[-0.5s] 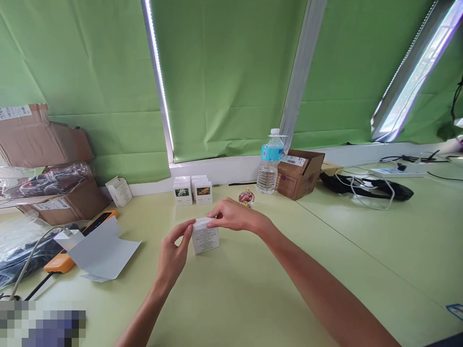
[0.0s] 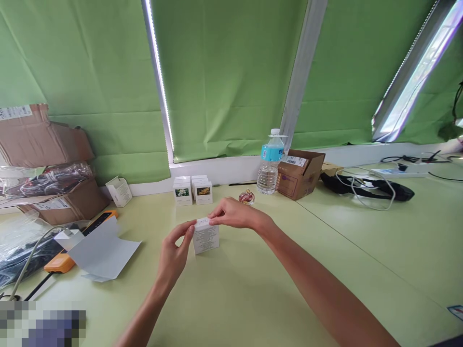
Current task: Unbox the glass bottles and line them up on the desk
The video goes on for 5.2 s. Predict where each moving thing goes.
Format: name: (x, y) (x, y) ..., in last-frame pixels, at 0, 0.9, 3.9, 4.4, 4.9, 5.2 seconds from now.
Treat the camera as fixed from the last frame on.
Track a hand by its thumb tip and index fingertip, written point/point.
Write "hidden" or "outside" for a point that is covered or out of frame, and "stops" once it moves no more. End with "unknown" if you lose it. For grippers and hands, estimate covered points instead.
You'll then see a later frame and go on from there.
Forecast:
white carton with green flower picture: (206, 236) (205, 244) (182, 198) stops
left hand: (194, 229)/(196, 220) (197, 234)/(201, 235) (175, 227)/(177, 236) (176, 228)/(177, 236) (173, 226)/(177, 234) (170, 223)/(173, 227)

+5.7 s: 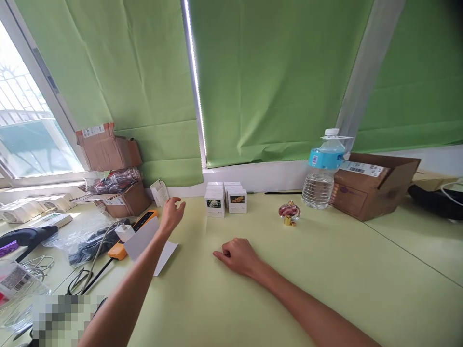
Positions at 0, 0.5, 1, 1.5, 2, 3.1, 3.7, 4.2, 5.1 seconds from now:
white carton with red picture: (160, 193) (162, 192) (169, 198) (222, 233) (223, 237) (237, 239) stops
white cardboard insert: (150, 247) (150, 247) (150, 247) (150, 247) (150, 247) (157, 250) (198, 236) (237, 253) (269, 221)
left hand: (184, 202)/(181, 199) (160, 187)/(157, 184) (174, 184)/(167, 184) (214, 229)/(202, 214) (219, 247)/(220, 235) (150, 238)/(147, 235) (175, 234)/(171, 230) (225, 265)/(229, 242) (230, 245)/(214, 221)
right hand: (217, 252)/(228, 262) (216, 251)/(226, 261) (217, 252)/(225, 258) (227, 253)/(232, 258) (246, 221)/(240, 237) (257, 233)/(253, 221) (227, 284)/(223, 263) (251, 249)/(243, 265) (271, 224)/(271, 228)

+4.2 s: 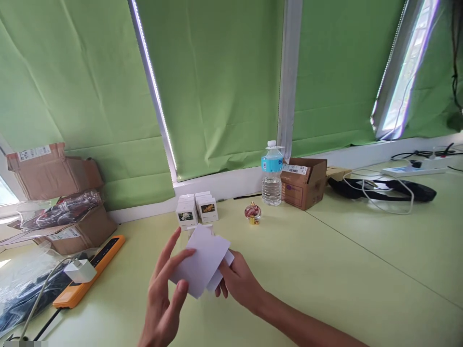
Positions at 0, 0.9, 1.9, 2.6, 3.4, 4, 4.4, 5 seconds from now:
white carton with red picture: (205, 230) (205, 230) (219, 272) (218, 271) (217, 265) (201, 248) stops
white cardboard insert: (203, 261) (230, 224) (226, 233) (220, 240) (216, 249) hidden hidden hidden
round pink glass perfume bottle: (252, 211) (252, 211) (252, 211) (252, 211) (252, 211) (252, 211) (251, 212) (247, 225)
left hand: (185, 273)/(192, 251) (199, 255)/(183, 234) (210, 271)/(203, 244) (208, 272)/(205, 257) (212, 274)/(203, 245) (202, 263)/(199, 253) (201, 262)/(198, 252) (200, 263)/(195, 249)
right hand: (213, 253)/(210, 271) (229, 226)/(232, 229) (225, 237)/(224, 225) (220, 241)/(221, 229) (230, 230)/(223, 224) (251, 214)/(265, 203) (242, 213)/(259, 203) (241, 232)/(248, 217)

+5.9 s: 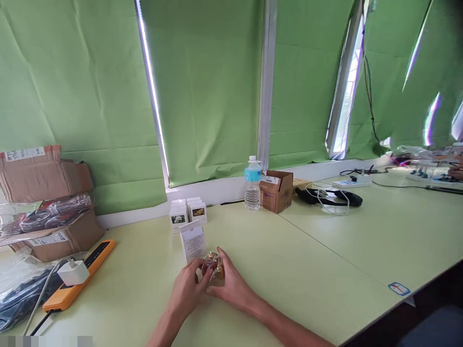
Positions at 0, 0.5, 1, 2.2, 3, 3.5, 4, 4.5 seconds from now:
round pink glass perfume bottle: (212, 266) (206, 261) (207, 258) (204, 257) (202, 259) stops
left hand: (210, 269)/(210, 272) (207, 265)/(207, 263) (208, 265)/(208, 262) (207, 265)/(208, 261) (205, 265)/(208, 264) stops
right hand: (208, 288)/(217, 247) (224, 269)/(221, 267) (221, 247)/(217, 245) (210, 249)/(205, 251) stops

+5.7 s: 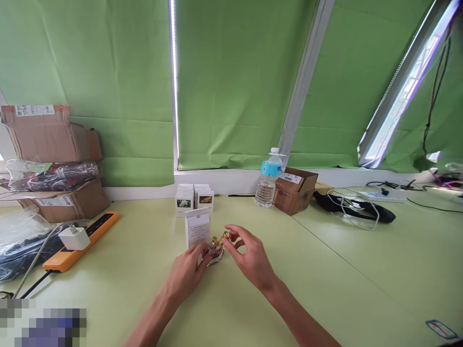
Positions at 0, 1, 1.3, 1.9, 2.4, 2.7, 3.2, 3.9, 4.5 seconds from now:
white carton with red picture: (198, 229) (198, 229) (198, 229) (200, 231) (209, 239) (215, 239) (215, 243) stops
round pink glass perfume bottle: (214, 253) (216, 259) (218, 257) (220, 255) (228, 237) (228, 238) (221, 245) (218, 244) (216, 237)
gold bottle cap: (226, 236) (219, 245) (219, 243) (218, 249) (238, 238) (235, 237) (227, 245) (221, 241) (216, 237)
left hand: (210, 255)/(212, 251) (203, 246)/(201, 234) (193, 238)/(193, 222) (196, 231)/(198, 224) (202, 248)/(213, 247) (205, 248)/(211, 240) (205, 251)/(213, 236) (206, 253)/(216, 238) (209, 245)/(210, 238)
right hand: (228, 240)/(225, 229) (219, 255)/(221, 237) (218, 259)/(222, 256) (220, 260)/(220, 251) (232, 243)/(230, 230) (230, 243)/(228, 232) (226, 251)/(220, 241) (223, 250)/(216, 247) (229, 243)/(224, 237)

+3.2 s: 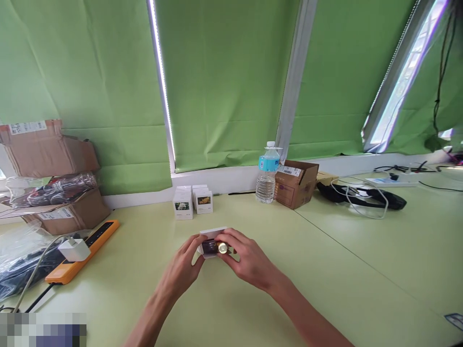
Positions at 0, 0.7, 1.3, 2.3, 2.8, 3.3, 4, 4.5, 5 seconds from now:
white carton with red picture: (212, 245) (213, 247) (212, 249) (213, 252) (214, 251) (214, 250) (214, 250) (213, 250) (214, 255)
round pink glass perfume bottle: (216, 248) (214, 246) (211, 239) hidden hidden hidden hidden hidden hidden
gold bottle cap: (223, 248) (217, 243) (211, 239) hidden hidden hidden hidden hidden hidden
right hand: (222, 253)/(215, 243) (219, 253)/(212, 250) (225, 245)/(219, 239) (225, 242)/(217, 235) (227, 241)/(218, 236) (227, 241)/(218, 234) (227, 241)/(219, 237) (223, 246)/(218, 237) (210, 270)/(212, 230)

